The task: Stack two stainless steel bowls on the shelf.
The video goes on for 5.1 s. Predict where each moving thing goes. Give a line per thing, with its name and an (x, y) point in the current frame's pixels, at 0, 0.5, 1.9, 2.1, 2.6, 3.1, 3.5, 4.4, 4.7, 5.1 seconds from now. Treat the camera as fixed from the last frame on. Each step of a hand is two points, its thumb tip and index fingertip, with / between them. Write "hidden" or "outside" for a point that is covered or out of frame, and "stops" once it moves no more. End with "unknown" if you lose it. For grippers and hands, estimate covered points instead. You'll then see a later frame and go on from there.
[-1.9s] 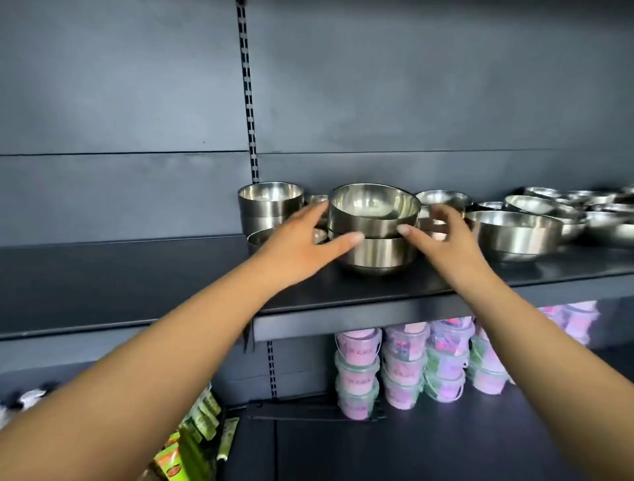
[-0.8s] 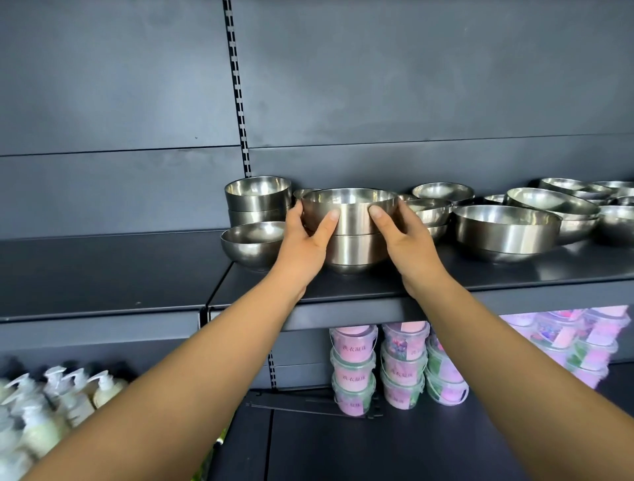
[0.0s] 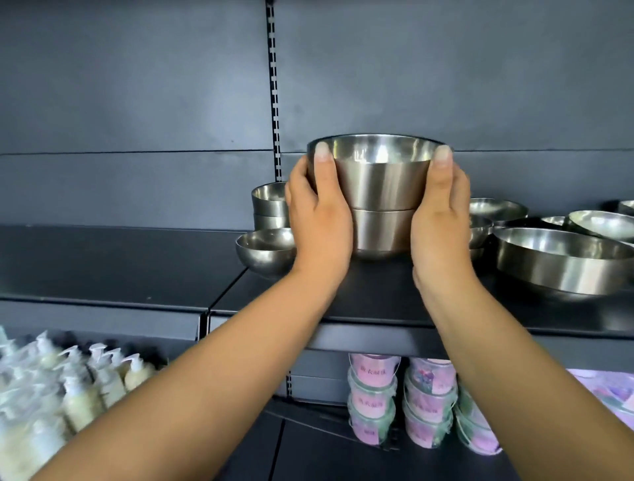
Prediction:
pair of straight-sided steel bowls: (377, 194) (282, 126) (275, 170) (274, 170) (273, 169) (275, 169) (274, 169) (282, 171) stops
left hand: (312, 149)/(327, 152) (229, 91)/(251, 103) (244, 153)/(251, 152) (243, 158)/(247, 155) (242, 160)/(247, 157) (244, 156)/(263, 161) (243, 166)/(261, 170) (253, 178)/(266, 179) (245, 175)/(256, 184) (240, 225)/(262, 233)
right hand: (436, 154)/(426, 157) (318, 87)/(325, 95) (293, 153)/(315, 148) (292, 155)/(318, 148) (289, 154)/(307, 151) (294, 153)/(310, 151) (289, 158)/(299, 163) (303, 168)/(310, 169) (307, 170)/(318, 173) (274, 246)/(269, 241)

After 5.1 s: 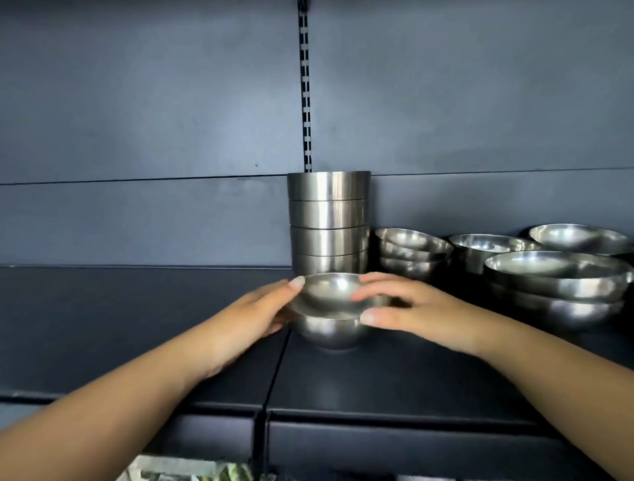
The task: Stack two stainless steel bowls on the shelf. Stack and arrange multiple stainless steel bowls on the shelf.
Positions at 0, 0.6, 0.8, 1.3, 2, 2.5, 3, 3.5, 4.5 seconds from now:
round steel bowl: (335, 310) (488, 230) (457, 212) (410, 237) (412, 236) (417, 239) (414, 239) (411, 238) (410, 233)
left hand: (304, 288)/(313, 286) (420, 356)/(382, 310) (422, 359)/(391, 318) (411, 308)/(387, 287) (430, 275)/(385, 234) (427, 287)/(381, 243) (421, 297)/(385, 249) (422, 301)/(386, 251) (419, 288)/(381, 243)
right hand: (362, 321)/(343, 307) (492, 233)/(498, 238) (447, 214)/(455, 222) (400, 227)/(415, 234) (441, 214)/(449, 227) (451, 211)/(437, 228) (410, 233)/(441, 232) (410, 239)/(439, 219) (408, 240)/(432, 225)

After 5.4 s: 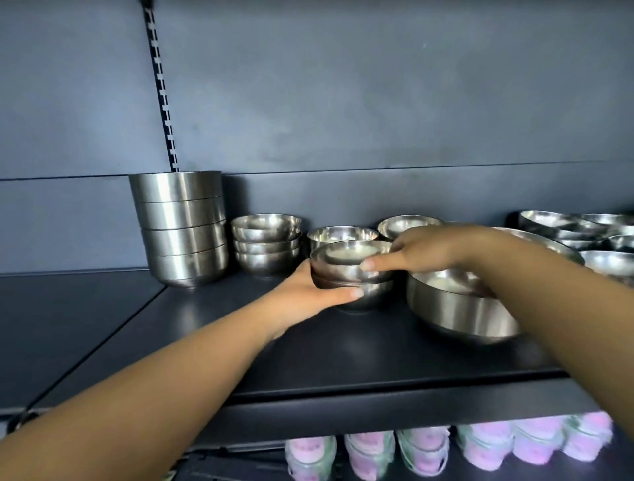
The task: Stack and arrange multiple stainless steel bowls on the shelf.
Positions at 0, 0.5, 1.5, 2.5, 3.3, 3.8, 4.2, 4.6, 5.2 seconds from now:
pair of round steel bowls: (354, 273) (308, 241) (268, 207) (270, 211) stops
left hand: (363, 295)/(342, 267) (306, 262)/(293, 251) (275, 206)/(227, 194) (273, 214)/(229, 203) (277, 223)/(244, 219) (278, 223)/(244, 220) (277, 226)/(244, 220) (265, 210)/(243, 219) (273, 213)/(232, 213)
right hand: (357, 263)/(384, 259) (315, 235)/(340, 244) (285, 189)/(283, 196) (281, 192)/(288, 203) (279, 199)/(284, 203) (280, 194)/(286, 203) (281, 196)/(287, 202) (279, 196)/(285, 203) (278, 195)/(290, 203)

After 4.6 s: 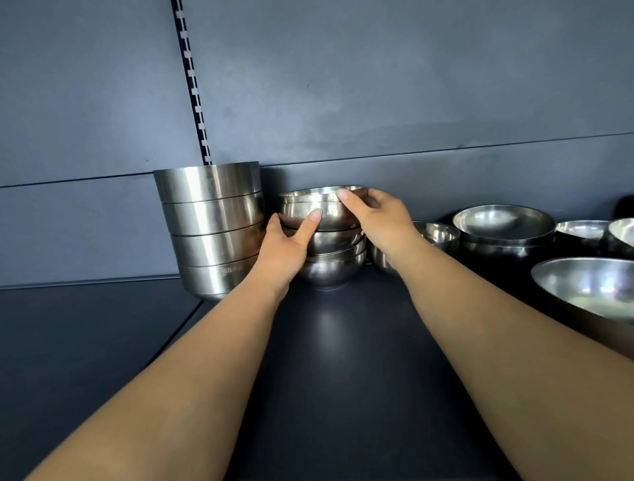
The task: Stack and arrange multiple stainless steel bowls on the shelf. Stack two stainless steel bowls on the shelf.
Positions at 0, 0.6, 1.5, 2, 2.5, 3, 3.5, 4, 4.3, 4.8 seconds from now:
straight-sided steel bowl: (588, 298) (588, 298) (610, 312) (565, 288) (249, 104) (213, 146) (213, 148) (202, 145) stops
left hand: (317, 207)/(286, 219) (327, 211)/(274, 212) outside/(519, 271) (584, 313)/(571, 277) (194, 72)/(207, 67) (168, 128)/(182, 138) (169, 145)/(144, 136) (301, 297)/(292, 257) (594, 362)/(525, 305) outside
right hand: (334, 190)/(338, 198) (332, 188)/(346, 198) outside outside (262, 77)/(275, 54) (200, 124)/(221, 132) (212, 136)/(227, 140) (362, 281)/(370, 278) outside outside

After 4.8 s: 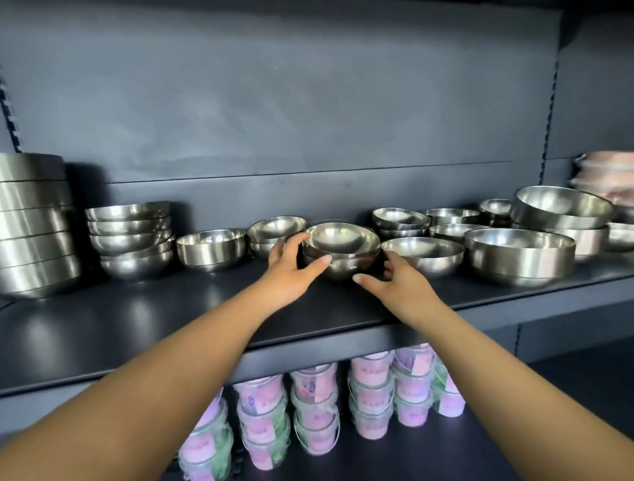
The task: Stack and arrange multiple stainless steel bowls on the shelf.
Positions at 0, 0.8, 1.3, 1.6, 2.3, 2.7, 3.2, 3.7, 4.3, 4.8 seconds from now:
pair of round steel bowls: (341, 251) (264, 272) (134, 282) (117, 278) (109, 278) (99, 273) (99, 273) (99, 273) (99, 273) (135, 273)
small straight-sided steel bowl: (211, 250) (211, 250) (211, 250) (211, 250) (206, 245) (176, 203) outside outside outside outside
left hand: (328, 254)/(314, 231) (245, 281)/(231, 264) (112, 286)/(102, 249) (114, 274)/(109, 254) (118, 281)/(94, 259) (63, 257)/(54, 221) outside outside outside (106, 298)/(110, 278)
right hand: (351, 274)/(378, 247) (267, 262)/(290, 245) (141, 257)/(183, 233) (176, 231)/(183, 238) (203, 239)/(225, 233) (182, 200)/(203, 200) outside/(9, 242) outside/(21, 289) (8, 299)/(59, 273) (172, 268)/(186, 281)

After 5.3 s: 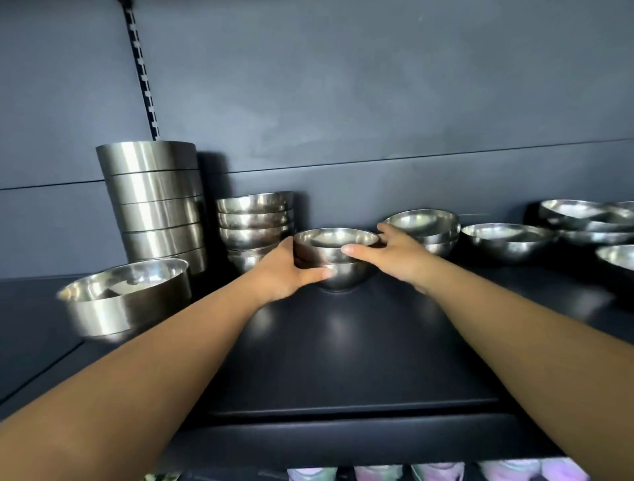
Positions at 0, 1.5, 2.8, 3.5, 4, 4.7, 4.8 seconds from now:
pair of round steel bowls: (425, 231) (417, 234) (334, 202) (360, 219) (374, 235) (344, 215) (342, 216)
left hand: (333, 273)/(315, 248) (341, 274)/(336, 276) (329, 239)/(324, 209) (330, 261)/(338, 221) (344, 273)/(350, 211) (329, 243)/(330, 208) (333, 240)/(329, 202)
right hand: (339, 246)/(365, 224) (399, 243)/(433, 214) (348, 212)/(369, 203) (376, 194)/(377, 175) (402, 193)/(398, 201) (392, 184)/(368, 195) (394, 184)/(365, 200)

